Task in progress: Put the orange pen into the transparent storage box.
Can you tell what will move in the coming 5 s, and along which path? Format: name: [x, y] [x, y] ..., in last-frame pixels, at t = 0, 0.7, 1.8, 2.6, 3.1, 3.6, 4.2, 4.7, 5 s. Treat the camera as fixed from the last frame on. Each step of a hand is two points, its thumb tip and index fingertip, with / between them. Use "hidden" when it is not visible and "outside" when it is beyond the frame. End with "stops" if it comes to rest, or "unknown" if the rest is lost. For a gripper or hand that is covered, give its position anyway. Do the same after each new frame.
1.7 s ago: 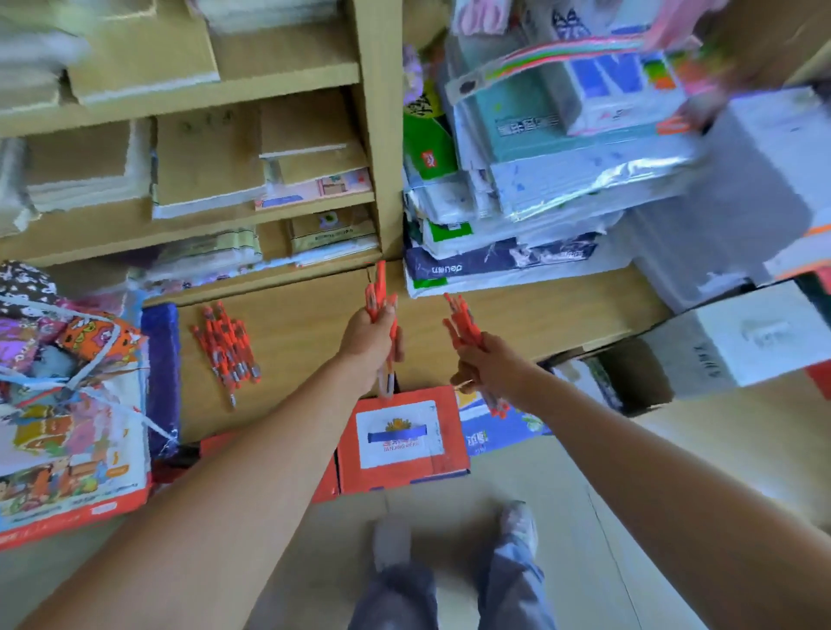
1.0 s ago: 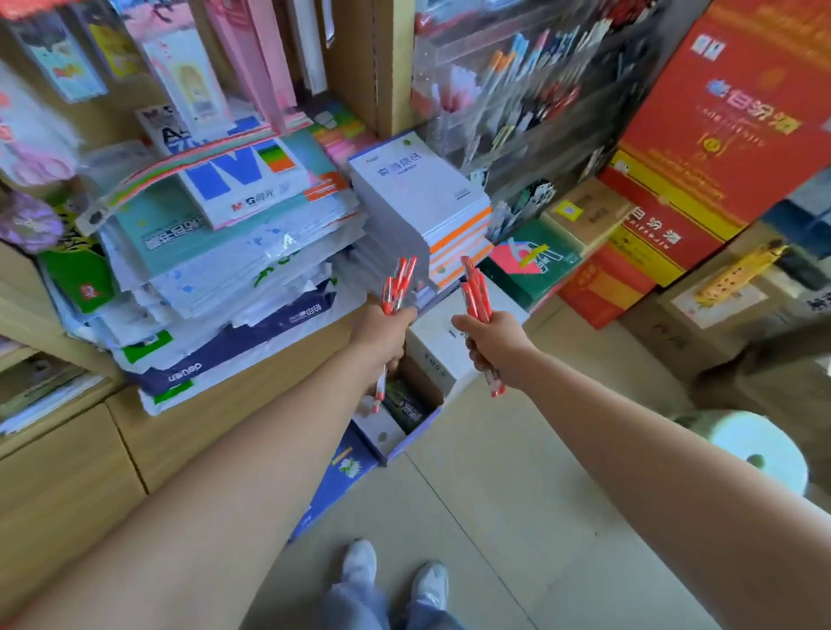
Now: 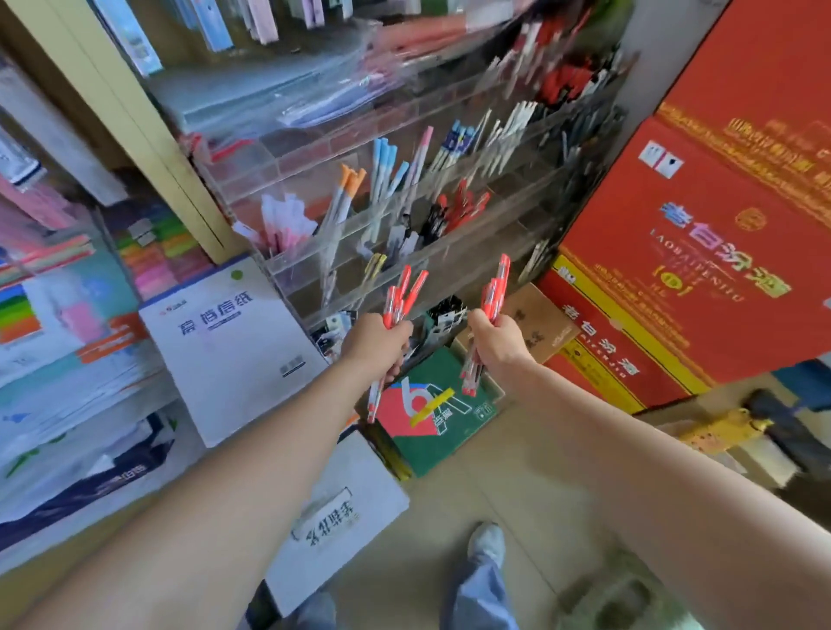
bunch of orange pens: [487, 325] [482, 250] [421, 276] [398, 290] [389, 296] [380, 302] stops
bunch of orange pens: [388, 338] [409, 281] [357, 341] [352, 336] [351, 338] [359, 338] [404, 334] [422, 294] [421, 274]
left hand: [405, 328]/[404, 349] [423, 271]/[425, 288] [368, 336]/[372, 347] [361, 334]/[361, 340] [359, 335]/[361, 343] [368, 337]/[371, 349] [418, 333]/[419, 334] [407, 330]/[390, 321] [402, 345]/[378, 317]
right hand: [472, 314]/[468, 330] [470, 239]/[472, 253] [397, 286]/[404, 290] [379, 296]/[389, 302] [394, 296]/[392, 296] [390, 295]/[389, 293] [395, 317]/[399, 311] [419, 282]/[423, 285] [425, 258]/[427, 262]

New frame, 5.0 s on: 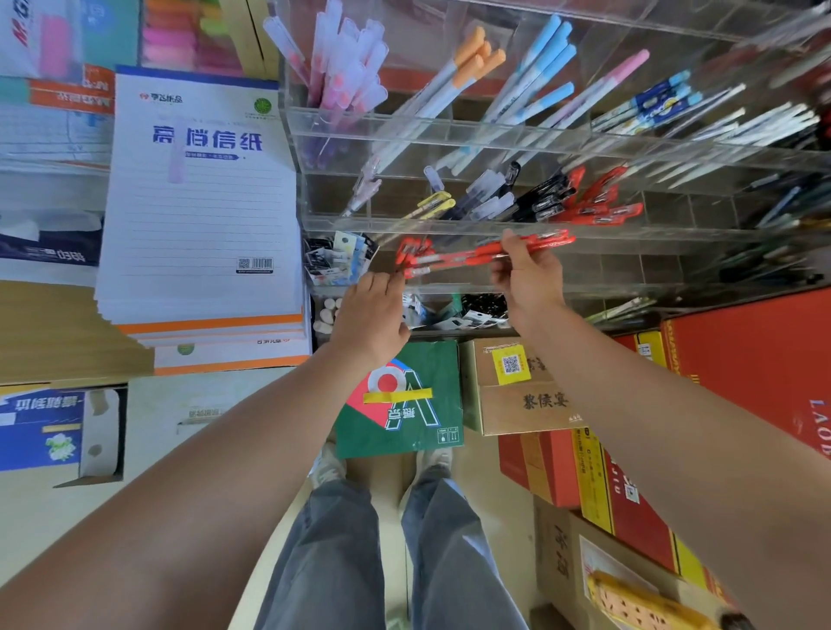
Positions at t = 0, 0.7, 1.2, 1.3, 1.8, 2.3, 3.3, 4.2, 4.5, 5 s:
bunch of orange pens: [483, 255] [430, 261] [418, 262] [413, 262] [407, 260] [407, 260] hidden hidden hidden hidden
left hand: [405, 320]/[399, 269] [385, 323]/[394, 276] [384, 326]/[394, 275] [383, 326]/[393, 276] [384, 331]/[390, 292] [106, 353]/[104, 342] outside outside outside outside
right hand: [501, 237]/[501, 244] [411, 259]/[420, 258] [424, 254]/[430, 251] [435, 249]/[444, 249] [423, 284]/[425, 273] [90, 299]/[83, 308] outside outside outside outside

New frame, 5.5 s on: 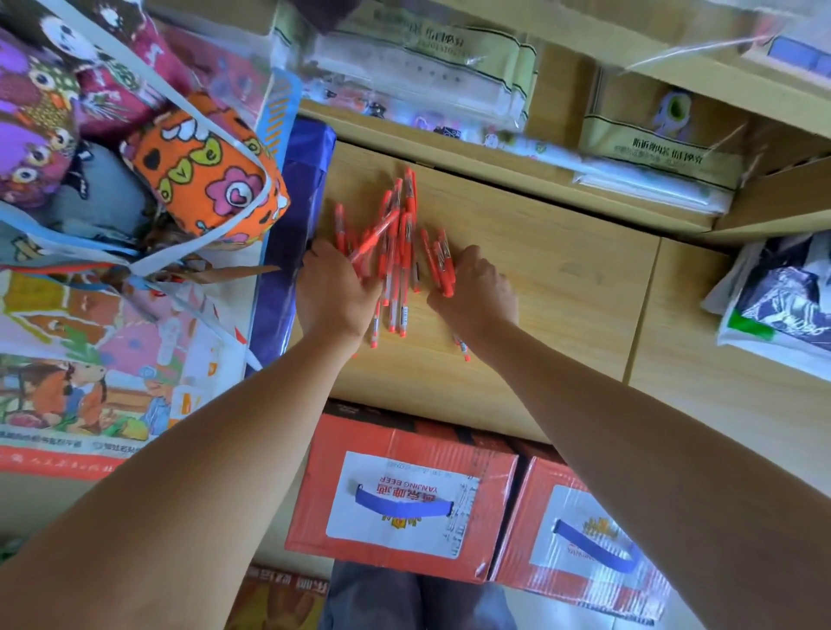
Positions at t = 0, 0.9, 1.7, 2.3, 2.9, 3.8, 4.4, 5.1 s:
bunch of orange pens: [448, 292] [505, 336] outside outside outside outside outside outside
bunch of orange pens: [356, 270] [367, 303] outside outside outside outside outside outside
left hand: [372, 268]/[331, 256] [389, 297]/[380, 312] outside outside outside outside outside outside
right hand: [438, 288]/[462, 267] [491, 299]/[480, 315] outside outside outside outside outside outside

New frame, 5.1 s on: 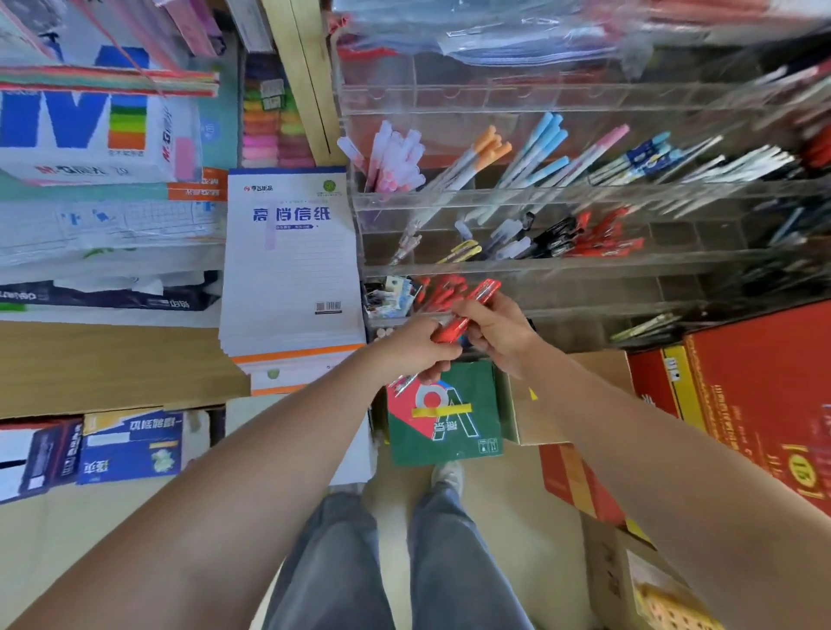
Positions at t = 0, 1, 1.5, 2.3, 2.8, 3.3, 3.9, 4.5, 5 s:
bunch of orange pens: [444, 335] [476, 281] [474, 279] [532, 285] [497, 294] [490, 306] [490, 306] hidden hidden
left hand: [458, 348]/[452, 350] [433, 350]/[427, 303] [424, 340]/[424, 315] [458, 331]/[467, 287] [452, 330]/[460, 281] [454, 332]/[463, 285] [285, 358]/[283, 359] outside outside
right hand: [454, 310]/[464, 306] [478, 267]/[484, 280] [470, 268]/[475, 281] [526, 277]/[526, 287] [489, 294]/[494, 291] [508, 298]/[514, 289] [327, 338]/[313, 338] outside outside

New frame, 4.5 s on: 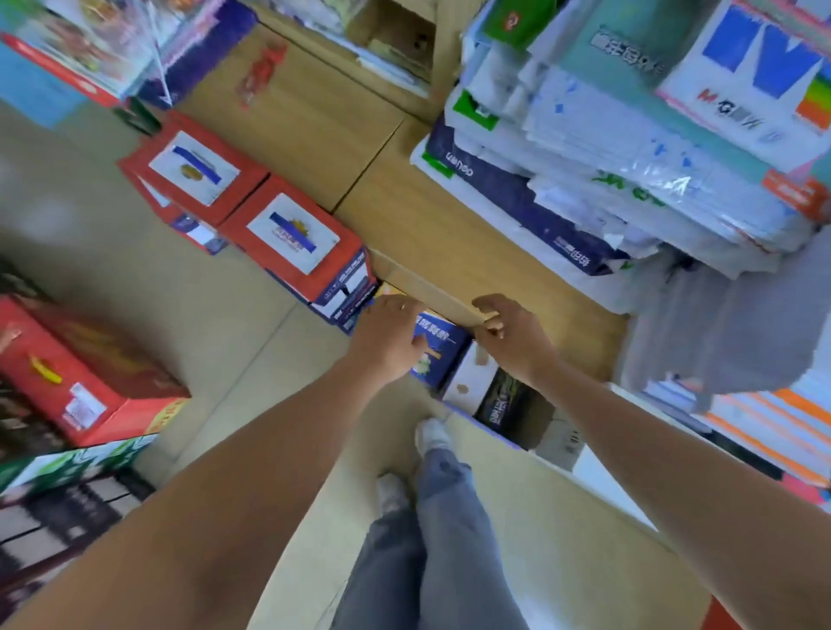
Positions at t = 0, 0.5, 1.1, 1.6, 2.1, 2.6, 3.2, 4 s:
bunch of orange pens: [265, 73] [265, 73] [265, 73] [265, 73] [283, 83] [285, 98] [291, 106] [344, 137]
bunch of orange pens: [255, 75] [255, 75] [255, 75] [260, 67] [254, 71] [253, 80] [249, 76] [330, 99]
left hand: [420, 329]/[420, 299] [294, 210]/[293, 192] [219, 102]/[225, 91] [248, 89]/[257, 79] [250, 80]/[243, 65] [251, 84]/[243, 72] [247, 76]/[244, 74] [336, 87]/[346, 100]
right hand: [481, 330]/[472, 306] [344, 209]/[341, 194] [272, 122]/[275, 110] [262, 88]/[262, 70] [267, 84]/[292, 77] [275, 98]/[293, 95] [286, 106]/[298, 105] [332, 129]/[329, 133]

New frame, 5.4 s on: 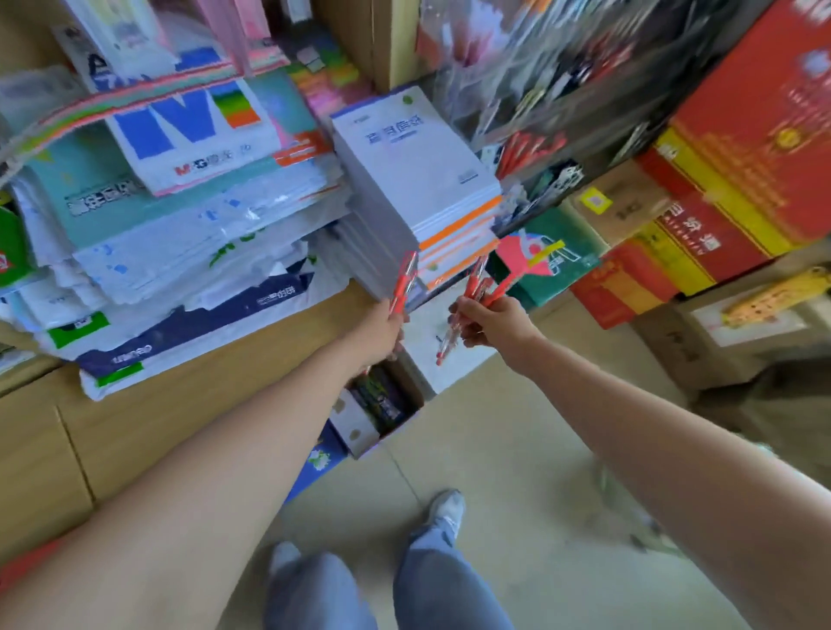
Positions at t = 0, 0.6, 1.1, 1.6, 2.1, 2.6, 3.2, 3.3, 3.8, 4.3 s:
bunch of orange pens: [470, 309] [585, 167] [599, 112] [565, 124] [559, 137] [564, 123] hidden hidden hidden hidden
bunch of orange pens: [393, 309] [504, 177] [530, 145] [527, 153] [531, 154] [577, 138] [563, 128] [559, 132] [553, 135] [549, 137]
left hand: [398, 310]/[404, 319] [508, 180]/[503, 195] [536, 147]/[533, 158] [535, 155]/[529, 165] [541, 156]/[533, 164] [579, 147]/[573, 157] [549, 168]/[532, 133] stops
right hand: [461, 302]/[454, 313] [569, 166]/[566, 183] [587, 110]/[591, 121] [553, 122]/[560, 133] [558, 133]/[559, 126] [579, 127]/[583, 127] [566, 116]/[569, 118] [561, 118]/[564, 124] [562, 116]/[559, 120] [558, 129]/[558, 131]

